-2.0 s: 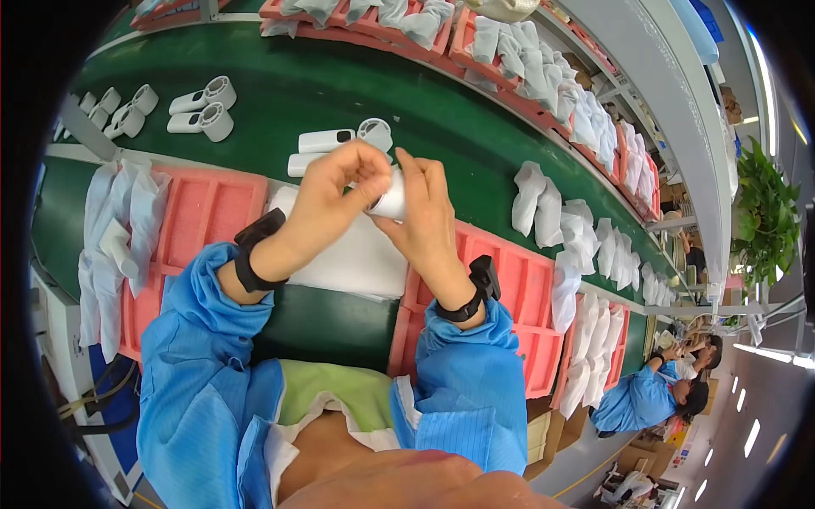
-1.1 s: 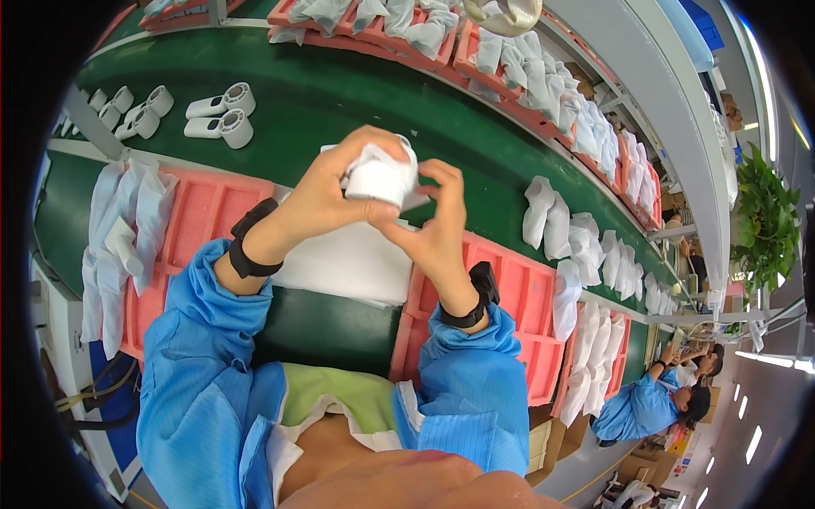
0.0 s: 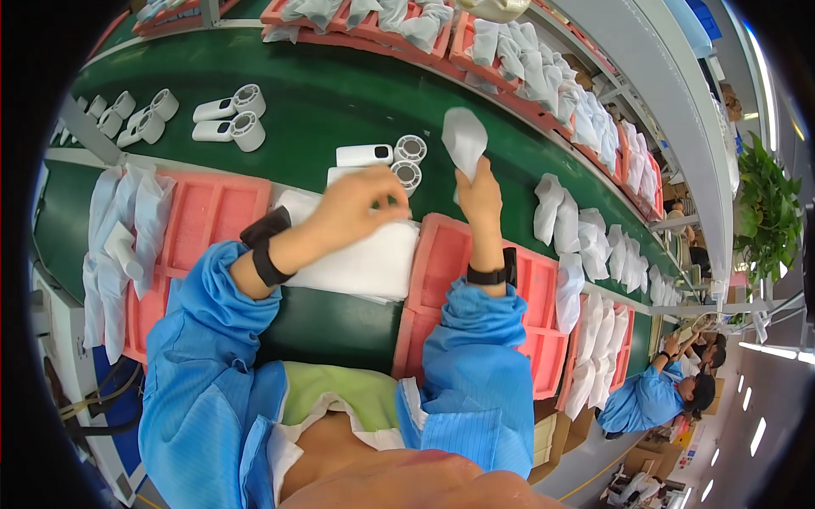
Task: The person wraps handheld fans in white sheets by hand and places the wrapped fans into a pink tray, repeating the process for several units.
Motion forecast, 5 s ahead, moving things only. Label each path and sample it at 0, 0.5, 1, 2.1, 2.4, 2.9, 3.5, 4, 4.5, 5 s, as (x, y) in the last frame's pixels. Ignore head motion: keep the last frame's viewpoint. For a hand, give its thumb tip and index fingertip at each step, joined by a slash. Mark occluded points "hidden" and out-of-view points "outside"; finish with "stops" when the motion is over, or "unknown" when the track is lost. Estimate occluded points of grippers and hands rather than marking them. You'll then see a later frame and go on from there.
white handheld fan: (466, 150) (549, 214) stops
white handheld fan: (369, 176) (381, 176) (452, 168) (437, 233) (422, 217) (372, 178) (496, 144) (520, 204) stops
white handheld fan: (379, 154) (379, 154) (379, 154) (379, 154) (379, 154) (379, 154) (379, 154) (450, 177) (468, 181) (355, 195)
white wrapping sleeve: (465, 140) (549, 214) stops
white wrapping sleeve: hidden (336, 231) (355, 244) (443, 195) (458, 196) (386, 169) (495, 136) (520, 204) stops
white wrapping sleeve: hidden hidden hidden hidden hidden hidden hidden (344, 229) (356, 236) (365, 183)
left hand: (399, 216)/(397, 206) (408, 258)/(400, 244) (397, 214)/(393, 210) (311, 369)/(314, 368) (291, 337)/(282, 312) (275, 247)/(253, 217) (402, 207)/(393, 194) (410, 252)/(405, 242) (387, 201)/(381, 202) (351, 164)/(352, 168)
right hand: (458, 173)/(473, 165) (402, 197)/(413, 170) (474, 191)/(488, 156) (321, 308)/(358, 262) (302, 336)/(326, 274) (314, 235)/(318, 199) (478, 175)/(491, 163) (467, 192)/(471, 160) (492, 189)/(517, 161) (366, 207)/(377, 157)

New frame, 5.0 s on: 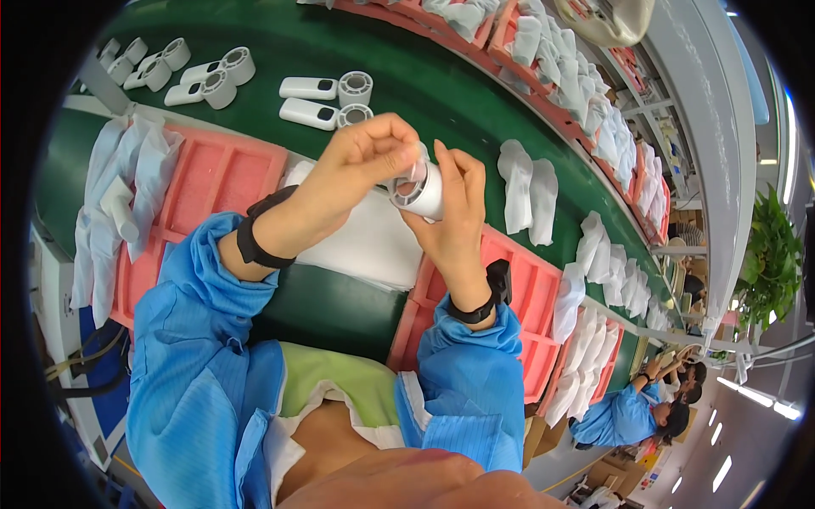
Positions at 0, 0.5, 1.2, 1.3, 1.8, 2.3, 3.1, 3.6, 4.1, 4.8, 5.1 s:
white handheld fan: (418, 188) (358, 198) (392, 191) (396, 185) (352, 214) (416, 205) (558, 188) stops
white handheld fan: (118, 207) (118, 207) (118, 207) (118, 207) (118, 207) (118, 207) (327, 179) (556, 170) (538, 210) (457, 180) (476, 168)
white wrapping sleeve: (405, 168) (365, 181) (422, 180) (421, 177) (376, 204) (421, 200) (558, 188) stops
white wrapping sleeve: hidden hidden hidden hidden hidden hidden hidden (396, 228) (413, 235) (490, 151) (516, 166)
left hand: (415, 150)/(414, 155) (381, 248)/(404, 232) (367, 203)/(366, 165) (378, 199)/(369, 168) (310, 222)/(301, 210) (206, 330)/(191, 303) (217, 236)/(244, 212) (476, 252)/(466, 217) (443, 224)/(436, 213) (466, 190)/(475, 177) (459, 208)/(494, 187)
right hand: (410, 198)/(437, 147) (388, 208)/(412, 160) (388, 211)/(407, 173) (396, 202)/(411, 173) (376, 232)/(390, 202) (418, 235)/(446, 203) (421, 299)/(489, 254) (584, 199)/(607, 197) (569, 232)/(587, 203) (457, 199)/(489, 141) (460, 186)/(518, 138)

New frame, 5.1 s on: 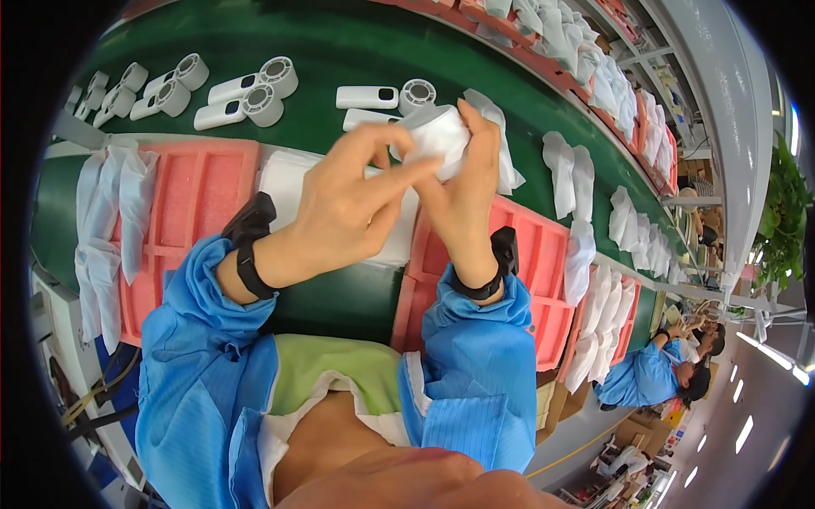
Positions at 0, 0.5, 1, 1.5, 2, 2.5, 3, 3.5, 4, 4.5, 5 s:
white handheld fan: (436, 140) (408, 153) (413, 130) (417, 153) (496, 150) (465, 174) stops
white handheld fan: (369, 120) (369, 120) (369, 120) (369, 120) (369, 120) (496, 153) (397, 177) (404, 156) (375, 158) (392, 139) (511, 138)
white wrapping sleeve: (436, 135) (383, 164) (413, 133) (410, 158) (496, 150) (465, 174) stops
white wrapping sleeve: hidden hidden hidden hidden (317, 200) (338, 216) (292, 143) (344, 155) (316, 170) (354, 148) (510, 138)
left hand: (400, 191)/(431, 162) (372, 187)/(380, 130) (388, 160)/(375, 135) (378, 124)/(375, 108) (387, 223)/(382, 211) (379, 192)/(377, 188) (334, 151)/(353, 148) (371, 209)/(382, 188) (341, 201)/(339, 154) (340, 162)/(324, 147) (388, 235)/(381, 219)
right hand: (408, 164)/(460, 99) (379, 215)/(375, 162) (412, 174)/(425, 142) (442, 187)/(444, 162) (521, 160)/(531, 140) (498, 180)/(513, 137) (375, 200)/(377, 131) (376, 176)/(406, 115) (358, 219)/(358, 164) (385, 192)/(398, 156) (507, 160)/(526, 138)

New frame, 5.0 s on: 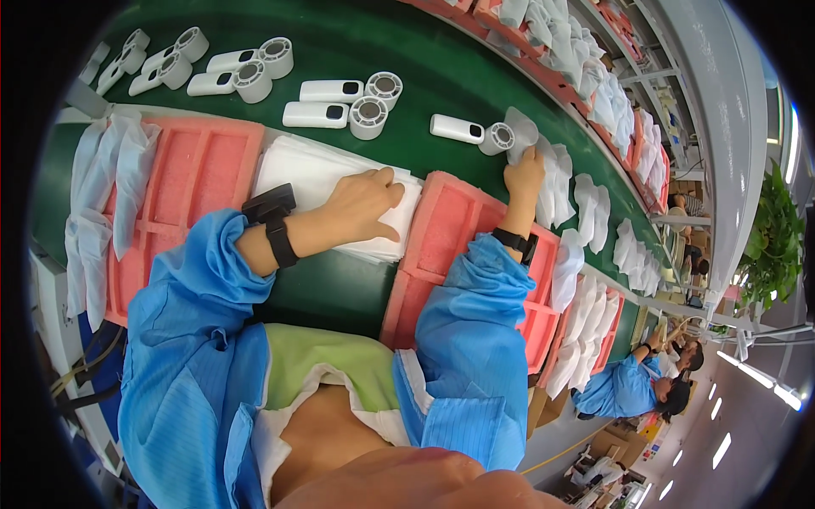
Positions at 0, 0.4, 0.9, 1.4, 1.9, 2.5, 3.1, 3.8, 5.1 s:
white handheld fan: (470, 132) (489, 128) (399, 193) (342, 153) (290, 168) (318, 141) (513, 133) (560, 196) (560, 196)
white handheld fan: (334, 116) (334, 116) (334, 116) (334, 116) (334, 116) (334, 116) (334, 116) (480, 154) (386, 150)
white wrapping sleeve: (325, 185) (337, 189) (352, 187) (395, 117) (368, 151) (380, 133) (513, 129) (560, 196) (560, 196)
white wrapping sleeve: hidden hidden hidden hidden hidden hidden (314, 189) (349, 209) (386, 142)
left hand: (395, 223)/(389, 205) (393, 216)/(388, 206) (384, 157)/(377, 159) (395, 203)/(402, 188) (381, 179)/(408, 138) (384, 181)/(369, 155) (397, 214)/(389, 191) (388, 191)/(386, 187) (387, 175)/(413, 124)
right hand: (514, 160)/(533, 139) (483, 160)/(497, 136) (483, 225)/(489, 166) (393, 180)/(439, 105) (377, 209)/(426, 114) (405, 171)/(419, 135) (495, 153)/(512, 145) (498, 178)/(526, 137) (382, 173)/(429, 120)

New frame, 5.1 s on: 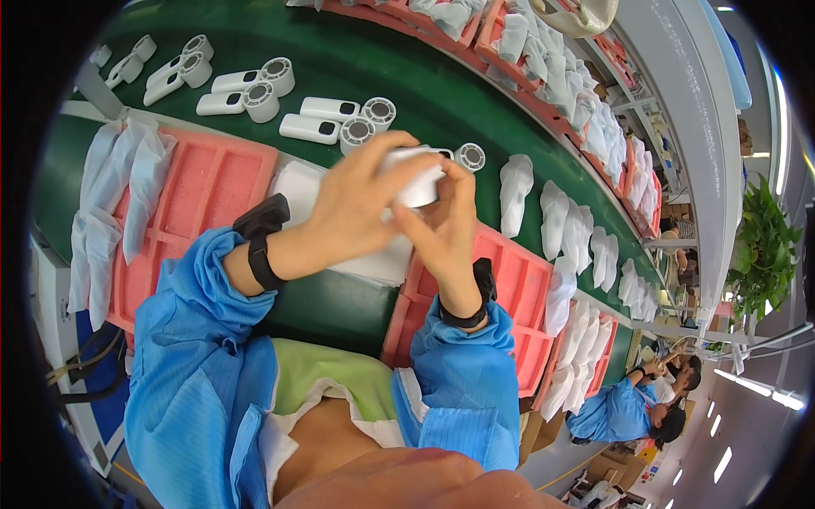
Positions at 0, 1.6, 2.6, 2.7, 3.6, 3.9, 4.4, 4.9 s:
white handheld fan: (414, 178) (564, 205) stops
white handheld fan: (456, 157) (459, 169) (408, 188) (409, 190) (421, 167) (453, 165) (527, 169) (539, 175)
white handheld fan: (326, 130) (326, 130) (326, 130) (326, 130) (326, 130) (326, 130) (326, 130) (456, 169)
white wrapping sleeve: (411, 172) (564, 205) stops
white wrapping sleeve: hidden (340, 215) (429, 170) (435, 170) (437, 172) (489, 167) (529, 166) (539, 175)
left hand: (406, 199)/(431, 158) (402, 248)/(396, 236) (395, 160)/(404, 162) (400, 170)/(408, 168) (403, 195)/(408, 134) (416, 187)/(409, 163) (428, 252)/(424, 233) (410, 238)/(407, 230)
right hand: (401, 198)/(441, 155) (473, 180)/(491, 149) (403, 199)/(425, 147) (403, 199)/(427, 146) (393, 216)/(412, 171) (422, 194)/(443, 164) (498, 186)/(518, 179) (463, 183)/(478, 151)

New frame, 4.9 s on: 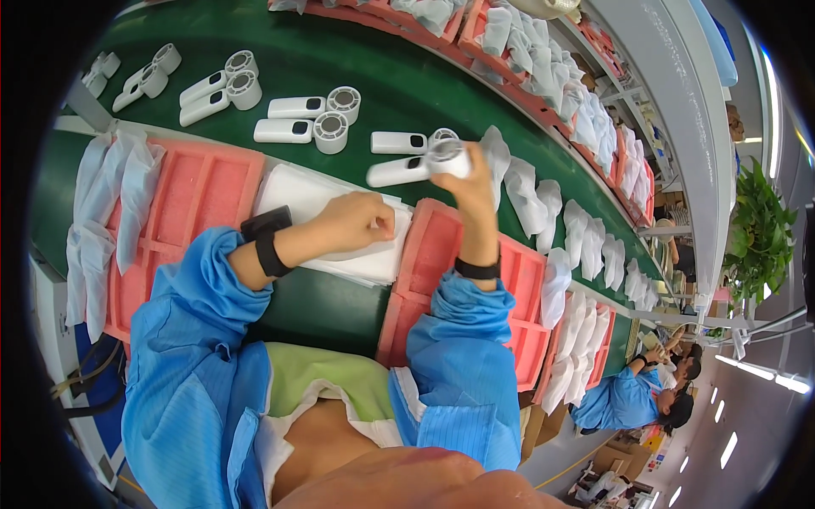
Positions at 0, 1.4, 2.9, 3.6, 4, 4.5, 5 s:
white handheld fan: (418, 167) (368, 163) (391, 150) (483, 157) stops
white handheld fan: (413, 143) (413, 143) (413, 143) (450, 168) (493, 176) (358, 182) (404, 157)
white wrapping sleeve: (325, 216) (366, 156) (392, 151) (483, 157) stops
white wrapping sleeve: hidden hidden (322, 220) (312, 209) (347, 211) (345, 152) (392, 158)
left hand: (386, 238)/(381, 230) (367, 188)/(390, 145) (352, 130)/(351, 128) (375, 237)/(369, 228) (377, 195)/(373, 191) (347, 140)/(351, 146) (379, 246)/(400, 227)
right hand: (435, 181)/(450, 147) (366, 189)/(417, 139) (425, 182)/(439, 152) (466, 180)/(484, 153) (511, 182)/(530, 162) (363, 195)/(378, 144) (390, 169)/(436, 130)

